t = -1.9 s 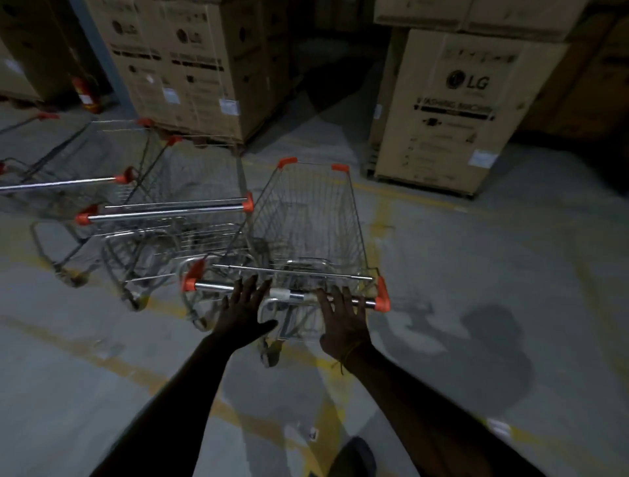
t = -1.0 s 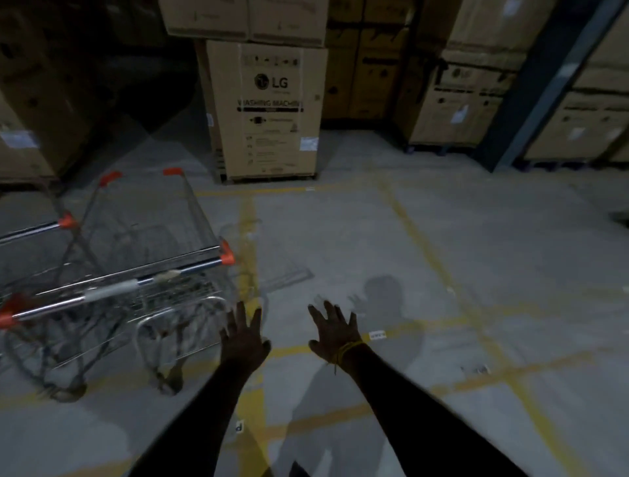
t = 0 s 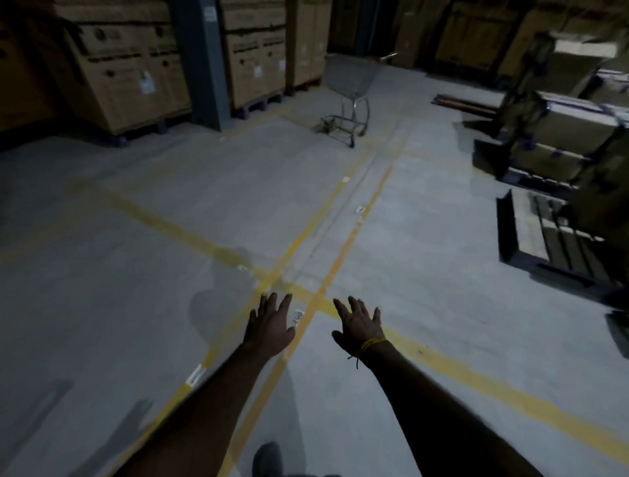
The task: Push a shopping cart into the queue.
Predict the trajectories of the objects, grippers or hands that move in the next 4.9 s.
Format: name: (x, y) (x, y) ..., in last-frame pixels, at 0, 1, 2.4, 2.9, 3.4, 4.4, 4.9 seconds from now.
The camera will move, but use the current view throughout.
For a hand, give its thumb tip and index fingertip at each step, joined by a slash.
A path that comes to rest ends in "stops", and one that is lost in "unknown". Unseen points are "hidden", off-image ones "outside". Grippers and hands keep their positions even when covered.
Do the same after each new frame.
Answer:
left hand: (293, 324)/(287, 291) (369, 180)/(366, 165) (397, 117)/(393, 118) (405, 103)/(402, 103) (405, 87)/(402, 87) (408, 69)/(405, 65) (396, 61)/(391, 57)
right hand: (334, 330)/(338, 295) (393, 186)/(395, 173) (410, 121)/(410, 120) (415, 107)/(414, 107) (413, 88)/(412, 87) (415, 72)/(412, 71) (405, 61)/(402, 57)

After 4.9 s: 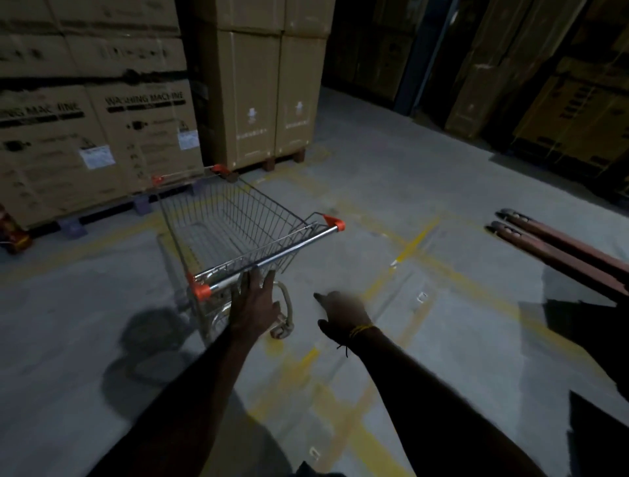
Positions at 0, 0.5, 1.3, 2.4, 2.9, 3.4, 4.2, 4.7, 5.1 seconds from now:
shopping cart with orange corners: (236, 236) (224, 233) (228, 272) (219, 416) outside outside outside outside hidden
left hand: (275, 312)/(269, 280) (277, 288)/(260, 270) (337, 332)/(317, 313) (458, 389)/(438, 395) (472, 430)/(462, 471) outside outside outside outside
right hand: (319, 320)/(318, 290) (310, 270)/(305, 238) (376, 308)/(354, 275) (429, 329)/(411, 320) (425, 369)/(415, 372) (391, 432)/(361, 447) outside outside outside

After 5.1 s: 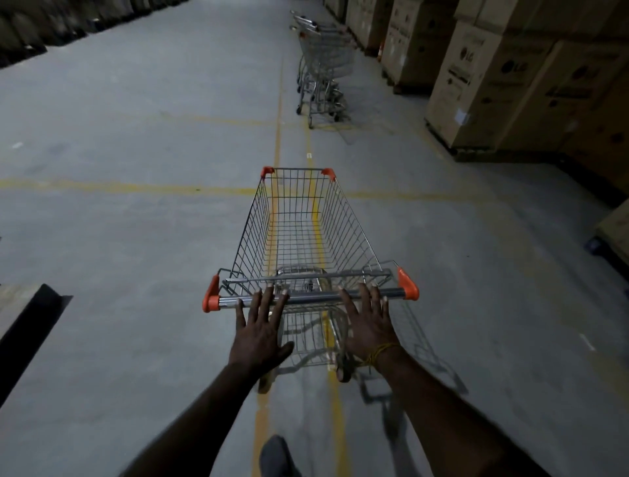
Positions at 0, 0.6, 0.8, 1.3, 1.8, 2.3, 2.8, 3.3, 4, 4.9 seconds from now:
shopping cart with orange corners: (302, 238) (305, 168) (308, 149) (311, 115) (308, 97) (312, 83) (321, 69) (327, 63) (337, 54) (346, 47)
left hand: (295, 345)/(281, 293) (292, 231)/(288, 194) (297, 205)/(293, 171) (306, 156)/(300, 131) (300, 127)/(297, 105) (299, 104)/(298, 84) (307, 85)/(307, 70) (310, 72)/(312, 59) (315, 60)/(320, 49) (319, 47)/(327, 43)
right hand: (347, 331)/(345, 283) (332, 230)/(333, 192) (333, 203)/(334, 171) (334, 159)/(331, 132) (323, 126)/(326, 107) (319, 112)/(323, 94) (324, 92)/(328, 76) (324, 83)/(330, 71) (328, 70)/(334, 58) (329, 54)/(338, 47)

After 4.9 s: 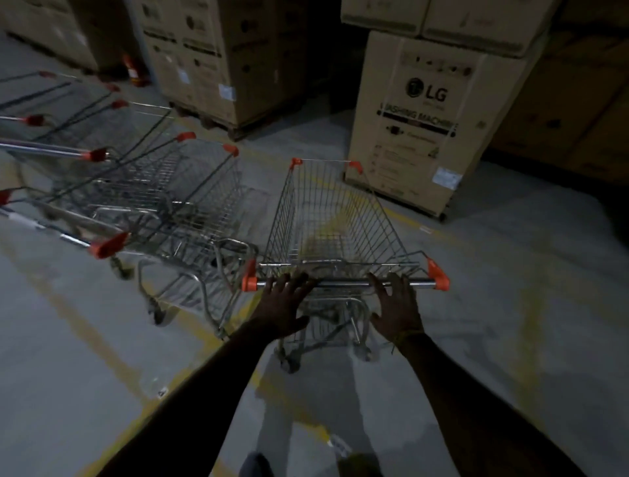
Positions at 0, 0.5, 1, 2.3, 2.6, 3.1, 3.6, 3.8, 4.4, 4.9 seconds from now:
shopping cart with orange corners: (332, 228) (342, 246) (344, 286) (284, 364) (282, 373) (280, 374) (297, 401) stops
left hand: (309, 320)/(312, 280) (254, 325)/(270, 296) (186, 390)/(216, 361) outside outside outside outside outside outside outside
right hand: (370, 322)/(373, 277) (321, 356)/(331, 306) (274, 472)/(285, 393) outside outside outside outside outside outside (15, 260)/(39, 231)

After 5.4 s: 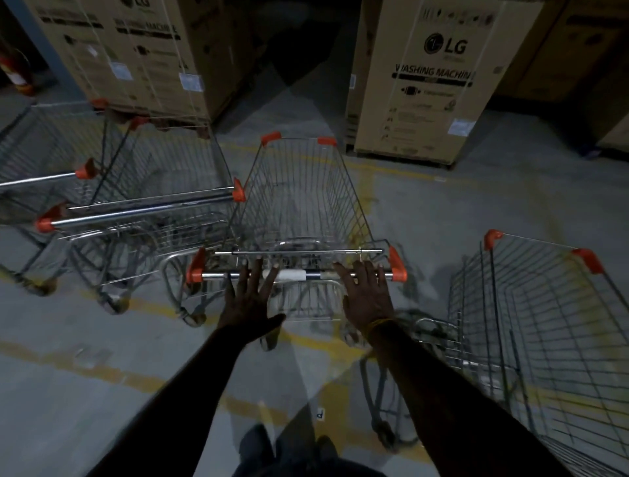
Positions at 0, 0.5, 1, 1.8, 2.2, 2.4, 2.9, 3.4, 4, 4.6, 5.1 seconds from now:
shopping cart with white handle label: (298, 216) (298, 216) (298, 216) (341, 250) (332, 281) (328, 299) (322, 325) (325, 332) (347, 312) (353, 314) (345, 311)
left hand: (284, 321)/(274, 268) (290, 261)/(281, 223) (301, 257)/(295, 220) (289, 378)/(296, 322) (263, 457)/(276, 384) outside/(266, 421) outside outside outside outside outside
right hand: (349, 306)/(339, 268) (342, 241)/(349, 230) (353, 233)/(360, 230) (372, 388)/(375, 333) (361, 473)/(366, 405) outside/(362, 448) outside outside outside outside outside

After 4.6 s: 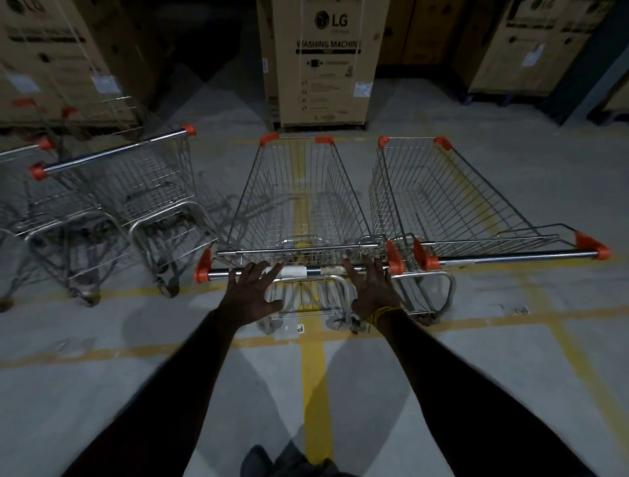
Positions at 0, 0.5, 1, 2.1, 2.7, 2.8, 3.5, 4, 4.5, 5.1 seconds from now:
shopping cart with white handle label: (299, 214) (293, 216) (299, 216) (334, 224) stops
shopping cart missing one corner cap: (123, 162) (123, 162) (123, 162) (123, 162) (123, 162) (123, 162) (116, 133) (138, 128) (150, 145) (143, 171)
left hand: (283, 303)/(280, 261) (281, 312)/(275, 266) (256, 305)/(255, 272) (101, 237)/(90, 208) (104, 181)/(89, 158) (104, 185)/(91, 161) (110, 162)/(103, 137) (99, 158)/(102, 139) (93, 184)/(99, 166) (61, 224)/(77, 203)
right hand: (360, 302)/(347, 254) (356, 306)/(342, 259) (316, 284)/(324, 260) (126, 225)/(128, 204) (139, 169)/(139, 150) (139, 167)/(139, 147) (153, 141)/(152, 129) (154, 157)/(153, 134) (147, 189)/(142, 157) (132, 231)/(125, 193)

